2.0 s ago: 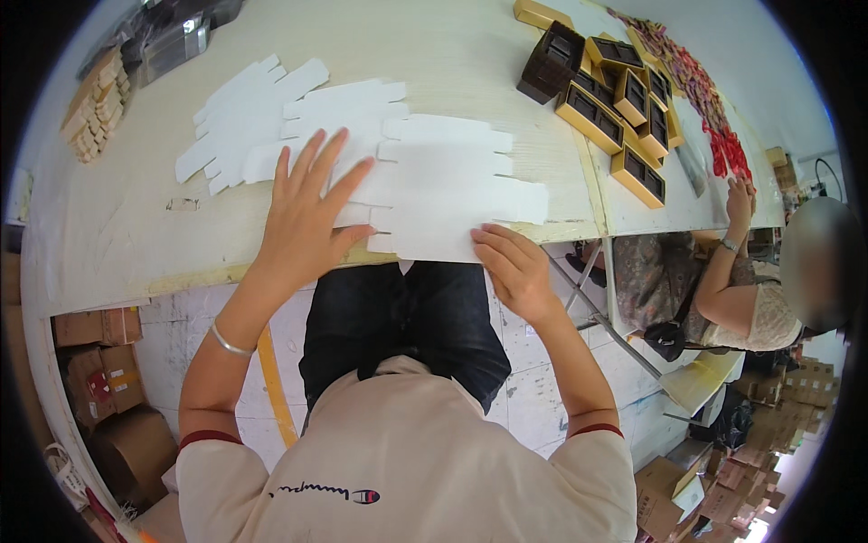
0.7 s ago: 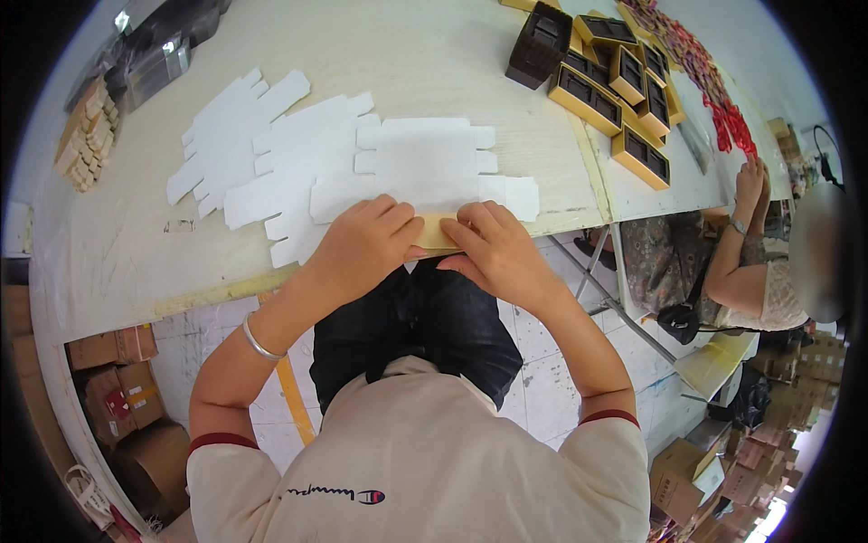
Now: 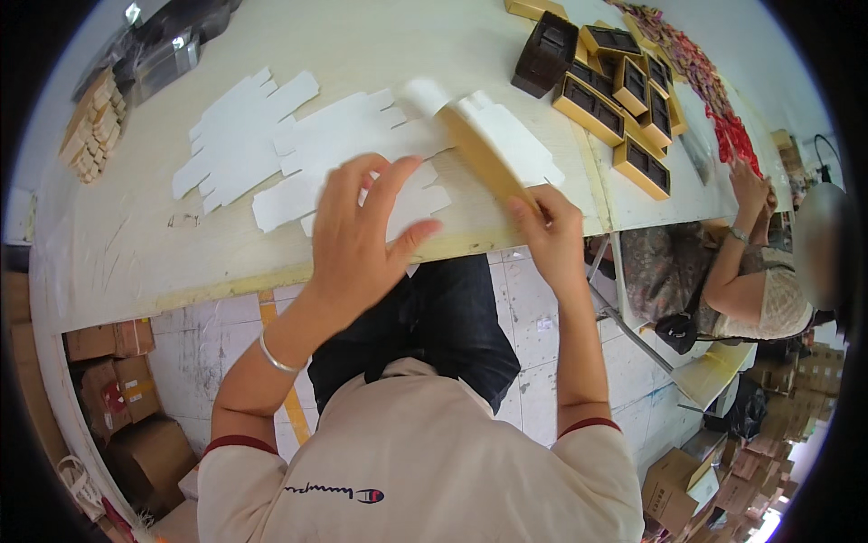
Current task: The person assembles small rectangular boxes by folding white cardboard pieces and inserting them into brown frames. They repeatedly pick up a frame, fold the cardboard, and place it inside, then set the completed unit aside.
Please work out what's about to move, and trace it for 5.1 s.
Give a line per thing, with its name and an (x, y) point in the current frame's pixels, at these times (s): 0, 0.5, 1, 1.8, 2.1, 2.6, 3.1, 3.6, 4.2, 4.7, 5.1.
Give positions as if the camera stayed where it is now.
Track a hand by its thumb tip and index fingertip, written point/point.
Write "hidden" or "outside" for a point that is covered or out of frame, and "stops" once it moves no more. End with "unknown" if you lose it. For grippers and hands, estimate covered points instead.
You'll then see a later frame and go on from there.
white and gold cardboard box blank: (491, 152) (416, 208) (408, 203) (408, 208) (398, 204) (408, 198) (407, 195) (408, 192) (405, 172) (407, 169) (440, 170)
left hand: (437, 225)/(419, 159) (397, 189)/(411, 169) (418, 285)/(410, 251) (403, 258)/(402, 240) (376, 181)/(380, 151) (375, 213)/(405, 195) (386, 275)/(397, 234) (407, 240)/(396, 232) (403, 213)/(398, 195) (405, 230)/(396, 225) (385, 222)/(383, 220)
right hand: (509, 202)/(512, 204) (466, 293)/(465, 251) (449, 275)/(455, 252) (441, 250)/(435, 236) (438, 226)/(428, 215) (424, 270)/(421, 255) (410, 242)/(420, 224) (433, 262)/(414, 223) (422, 224)/(427, 201) (415, 234)/(415, 221) (422, 250)/(425, 233)

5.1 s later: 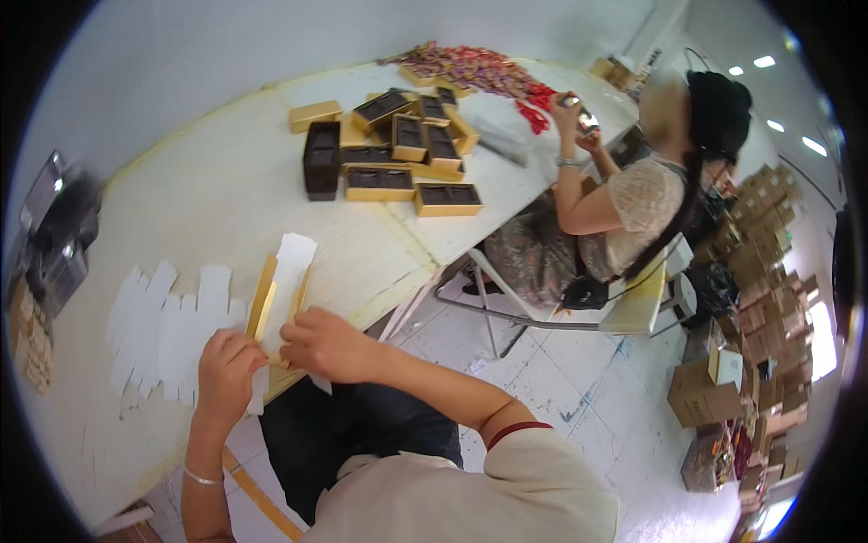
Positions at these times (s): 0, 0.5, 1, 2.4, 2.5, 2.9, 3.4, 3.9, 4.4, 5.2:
white and gold cardboard box blank: (282, 301) (360, 276) (317, 271) (323, 259) (322, 263) (294, 310) (298, 296) (283, 279) (270, 279) (274, 280)
left hand: (263, 359)/(260, 357) (224, 374)/(200, 331) (205, 383)/(181, 347) unknown
right hand: (301, 367)/(295, 354) (335, 334)/(338, 318) (310, 327)/(305, 309) (313, 298)/(312, 285) (308, 302)/(310, 287) (342, 303)/(318, 277) (338, 340)/(313, 326) (305, 318)/(304, 309) (323, 332)/(292, 310) (298, 309)/(298, 287)

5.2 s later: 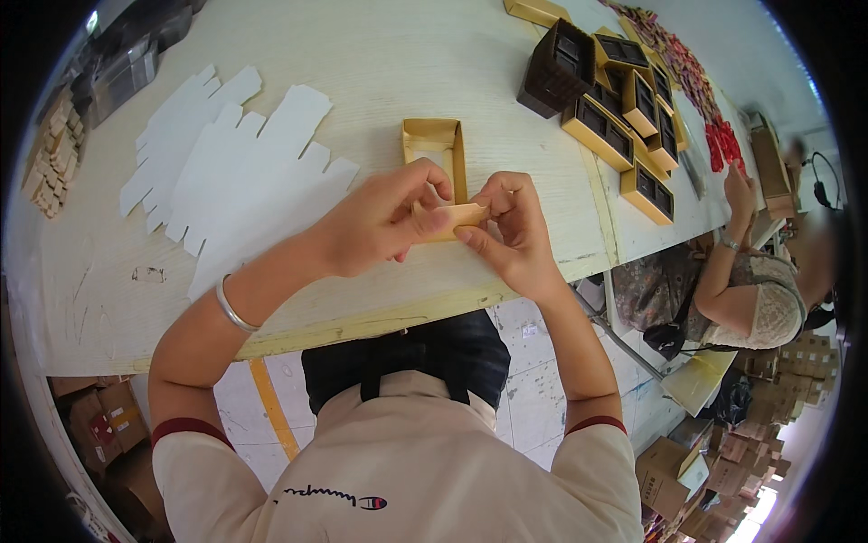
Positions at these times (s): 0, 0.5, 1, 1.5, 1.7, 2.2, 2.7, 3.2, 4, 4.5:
white and gold cardboard box blank: (435, 174) (436, 167) (451, 181) (448, 187) (446, 188) (441, 192) (437, 188) (439, 185) (444, 222) (428, 214)
dark brown plastic insert tray: hidden hidden hidden hidden hidden (574, 39) (568, 51) (595, 127) (450, 214) (438, 210)
left hand: (440, 229)/(437, 200) (432, 217)/(434, 201) (418, 240)/(409, 229) (413, 244)/(403, 234) (413, 245)/(406, 234) (406, 242)/(384, 233) (399, 225)/(420, 150) (399, 217)/(411, 145) (393, 236)/(432, 158) (395, 258)/(428, 161)
right hand: (458, 230)/(475, 205) (447, 234)/(451, 225) (493, 163)/(486, 129) (471, 159)/(470, 146) (464, 154)/(469, 148) (523, 82)/(540, 65) (561, 82)/(567, 79) (662, 151)/(642, 158) (487, 263)/(483, 208) (446, 263)/(434, 222)

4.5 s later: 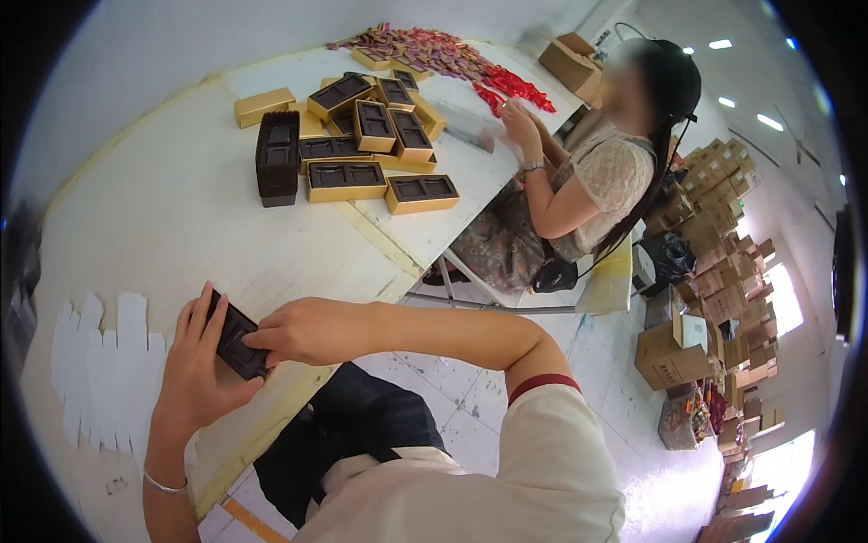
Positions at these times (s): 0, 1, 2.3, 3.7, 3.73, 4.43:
white and gold cardboard box blank: (239, 342) (232, 339) (369, 125) (349, 153) stops
white and gold cardboard box blank: (129, 373) (129, 373) (142, 371) (234, 370) (233, 370) (247, 382)
dark brown plastic insert tray: (239, 337) (229, 333) (372, 121) (343, 157) stops
left hand: (249, 385)/(222, 302) (237, 354)/(223, 303) (168, 444)/(159, 426) (256, 404)/(245, 388) (260, 407)/(246, 388) (263, 409)/(256, 399)
right hand: (276, 368)/(249, 344) (269, 408)/(251, 321) (391, 150)/(389, 112) (306, 381)/(284, 360) (307, 385)/(284, 362) (301, 387)/(285, 381)

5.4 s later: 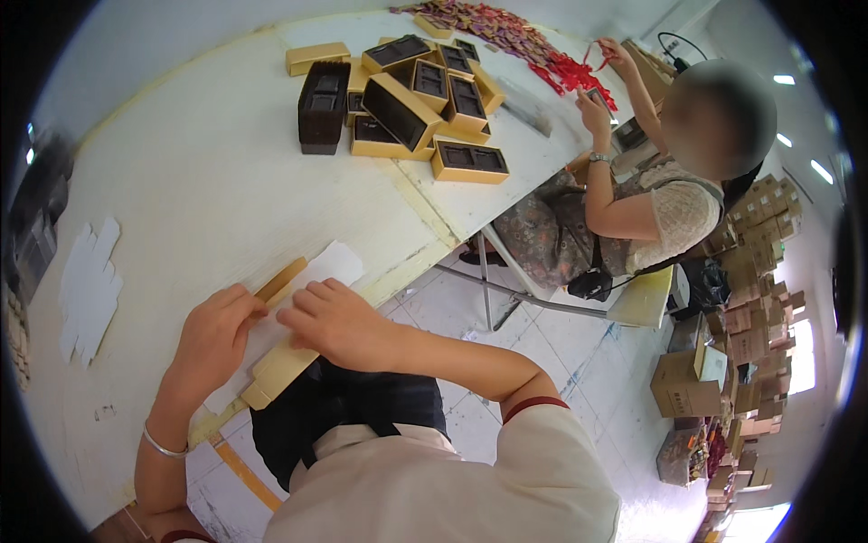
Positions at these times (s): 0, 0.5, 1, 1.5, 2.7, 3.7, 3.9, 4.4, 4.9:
white and gold cardboard box blank: (278, 330) (273, 323) (290, 310) (278, 302) (278, 291) (273, 293) (272, 291) stops
left hand: (246, 317)/(256, 316) (262, 341)/(255, 326) (272, 358)/(264, 329) (282, 336)/(259, 280) (264, 352)/(272, 341) (297, 340)/(288, 321) (295, 336)/(285, 333) (295, 342)/(289, 335) (296, 344)/(287, 333)
right hand: (299, 342)/(296, 325) (304, 353)/(293, 342) (339, 314)/(331, 249) (314, 293)/(291, 262) (308, 339)/(318, 326) (308, 330)/(295, 327) (318, 340)/(285, 311) (309, 337)/(299, 316) (313, 334)/(300, 324)

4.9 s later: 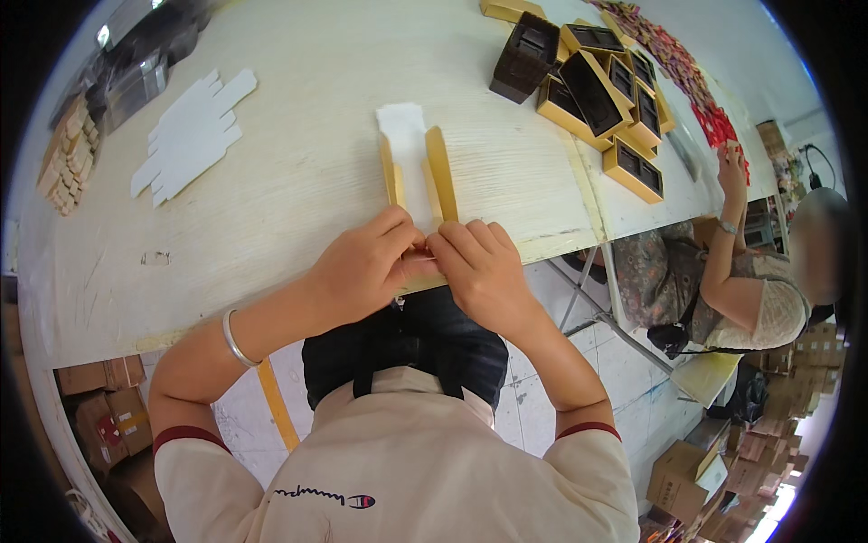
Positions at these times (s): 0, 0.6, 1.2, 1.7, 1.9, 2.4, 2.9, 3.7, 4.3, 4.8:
white and gold cardboard box blank: (418, 197) (446, 186) (423, 196) (417, 203) (427, 212) (427, 207) (415, 207) (430, 172) (448, 209) (400, 194)
dark brown plastic insert tray: (533, 42) (533, 42) (533, 42) (533, 42) (533, 42) (533, 42) (533, 42) (555, 17) (452, 179) (407, 186)
left hand: (424, 265)/(419, 250) (404, 241)/(413, 204) (408, 257)/(401, 237) (416, 266)/(413, 258) (429, 265)/(426, 256) (421, 261)/(418, 247) (382, 249)/(429, 173) (395, 212)/(400, 147) (406, 219)/(418, 150) (395, 247)/(400, 151)
right hand: (442, 263)/(436, 247) (445, 255)/(447, 227) (439, 244)/(446, 234) (457, 300)/(436, 278) (444, 274)/(453, 256) (436, 269)/(433, 253) (468, 249)/(448, 241) (593, 31)/(597, 53) (499, 187)/(496, 186) (438, 231)/(436, 189)

